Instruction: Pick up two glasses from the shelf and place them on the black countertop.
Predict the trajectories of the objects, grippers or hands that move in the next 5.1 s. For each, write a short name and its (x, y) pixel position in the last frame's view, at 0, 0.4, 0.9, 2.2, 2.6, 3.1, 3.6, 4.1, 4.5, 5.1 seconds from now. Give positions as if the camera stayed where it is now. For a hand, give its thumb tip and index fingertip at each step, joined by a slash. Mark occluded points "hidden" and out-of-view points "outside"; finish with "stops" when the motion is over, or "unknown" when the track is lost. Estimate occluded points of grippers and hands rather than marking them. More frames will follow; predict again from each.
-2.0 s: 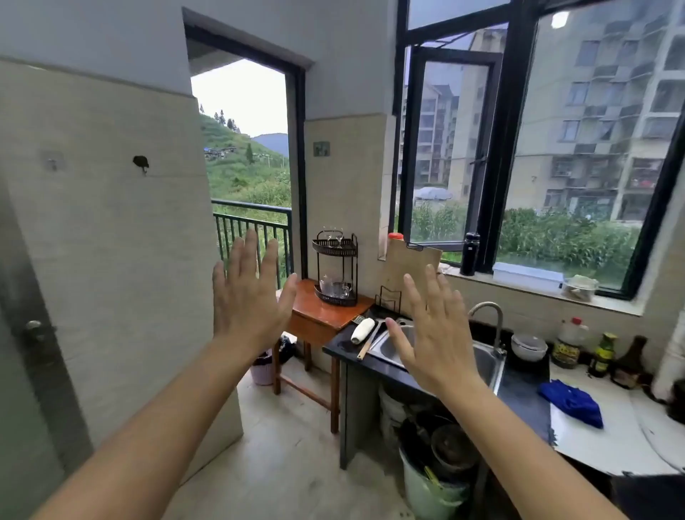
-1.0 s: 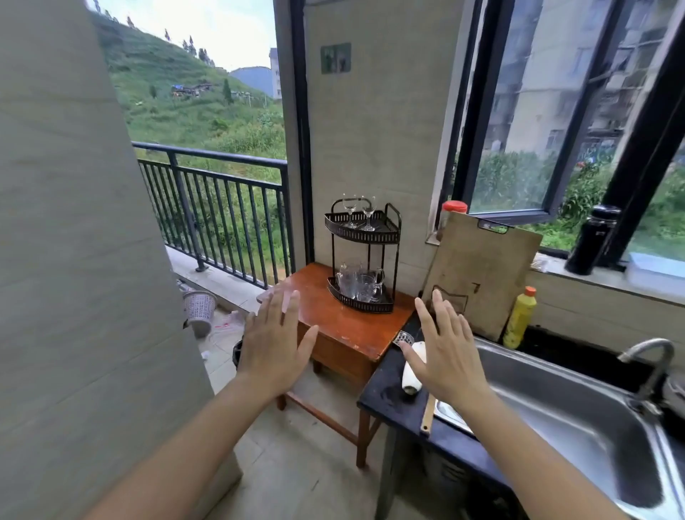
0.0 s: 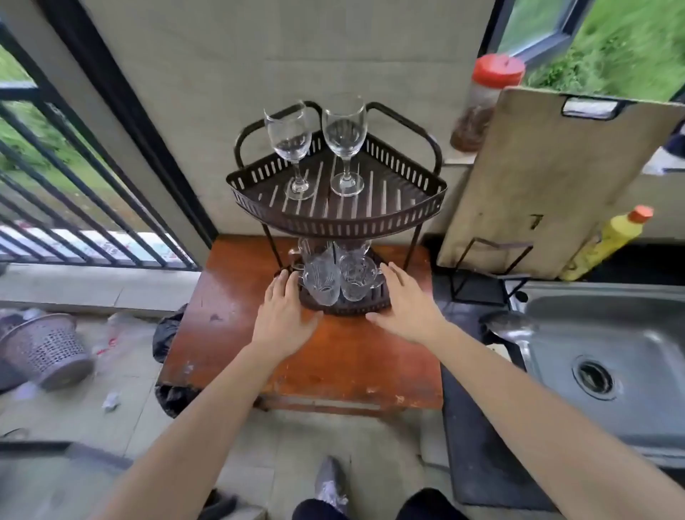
grid-patterned glass mug: (358, 278) (358, 276) (375, 271) hidden hidden hidden hidden hidden hidden hidden
left hand: (321, 310)/(292, 272) (333, 293)/(312, 264) (339, 288)/(313, 257) unknown
right hand: (368, 313)/(383, 262) (348, 295)/(371, 253) (363, 288)/(388, 254) unknown

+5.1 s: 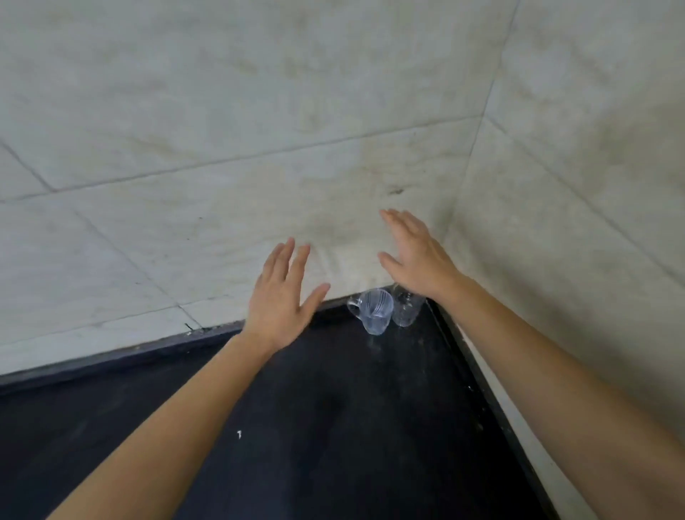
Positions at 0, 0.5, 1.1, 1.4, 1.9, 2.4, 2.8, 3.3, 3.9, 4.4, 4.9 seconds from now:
right hand: (381, 252)/(386, 208) outside unknown

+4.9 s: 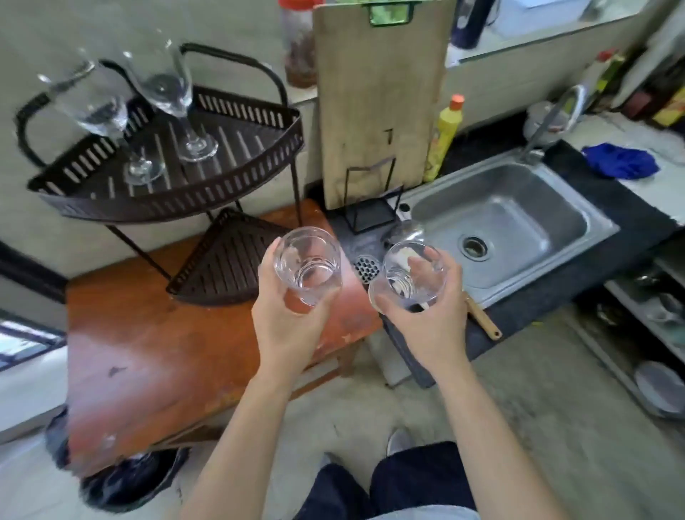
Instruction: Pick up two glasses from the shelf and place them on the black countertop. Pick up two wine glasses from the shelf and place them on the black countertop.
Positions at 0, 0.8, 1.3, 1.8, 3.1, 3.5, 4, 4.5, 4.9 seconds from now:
tall paneled glass mug: (309, 266) outside outside outside outside outside outside outside hidden
smooth curved glass mug: (408, 277) outside outside outside outside outside outside outside hidden
left hand: (338, 287)/(283, 238) outside outside outside outside outside outside outside outside
right hand: (379, 294)/(420, 253) outside outside outside outside outside outside outside outside

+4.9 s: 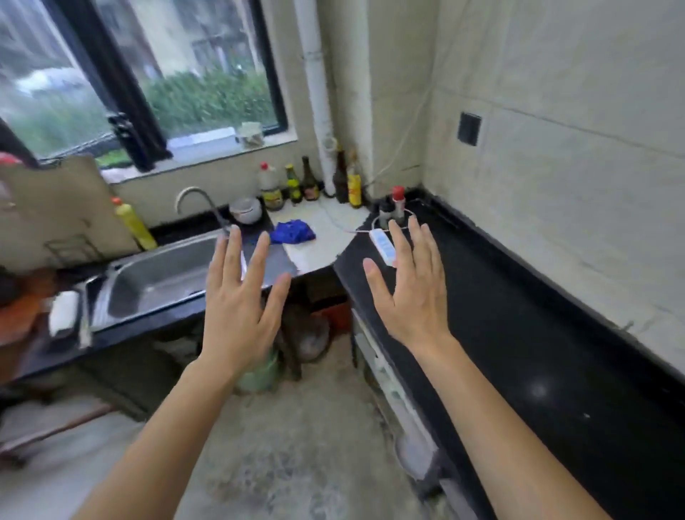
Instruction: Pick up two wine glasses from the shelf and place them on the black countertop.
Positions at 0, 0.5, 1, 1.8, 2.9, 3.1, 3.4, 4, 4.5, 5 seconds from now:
clear wine glass: hidden outside outside outside outside outside outside (103, 287) (331, 261) (528, 313)
clear wine glass: hidden outside outside outside outside outside outside (94, 356) (348, 330) (602, 420)
left hand: (284, 275)/(265, 236) outside outside outside outside outside outside (72, 308)/(80, 265) (304, 275)/(324, 235) (514, 328)/(545, 282)
right hand: (369, 260)/(391, 223) outside outside outside outside outside outside (67, 339)/(67, 332) (313, 305)/(350, 303) (554, 381)/(632, 397)

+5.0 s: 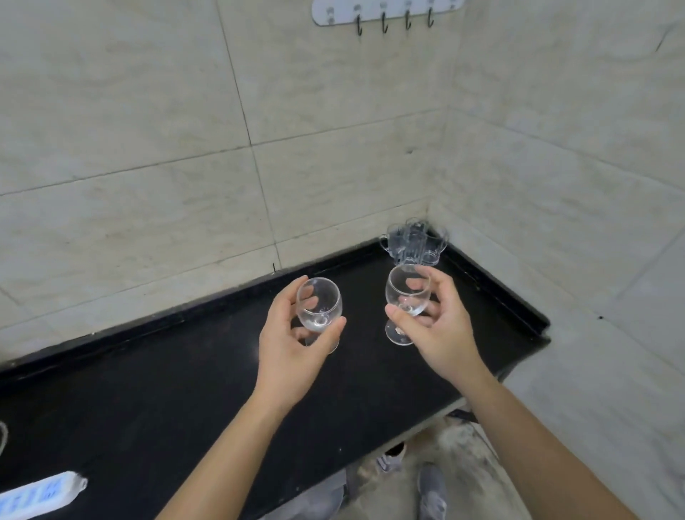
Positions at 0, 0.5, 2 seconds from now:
clear wine glass: (319, 308) (368, 229) (357, 251)
clear wine glass: (408, 298) (427, 214) (374, 248)
left hand: (341, 323)/(309, 278) (383, 233)/(370, 209) (363, 253)/(354, 238)
right hand: (387, 313)/(409, 272) (419, 220)/(429, 193) (374, 248)/(373, 231)

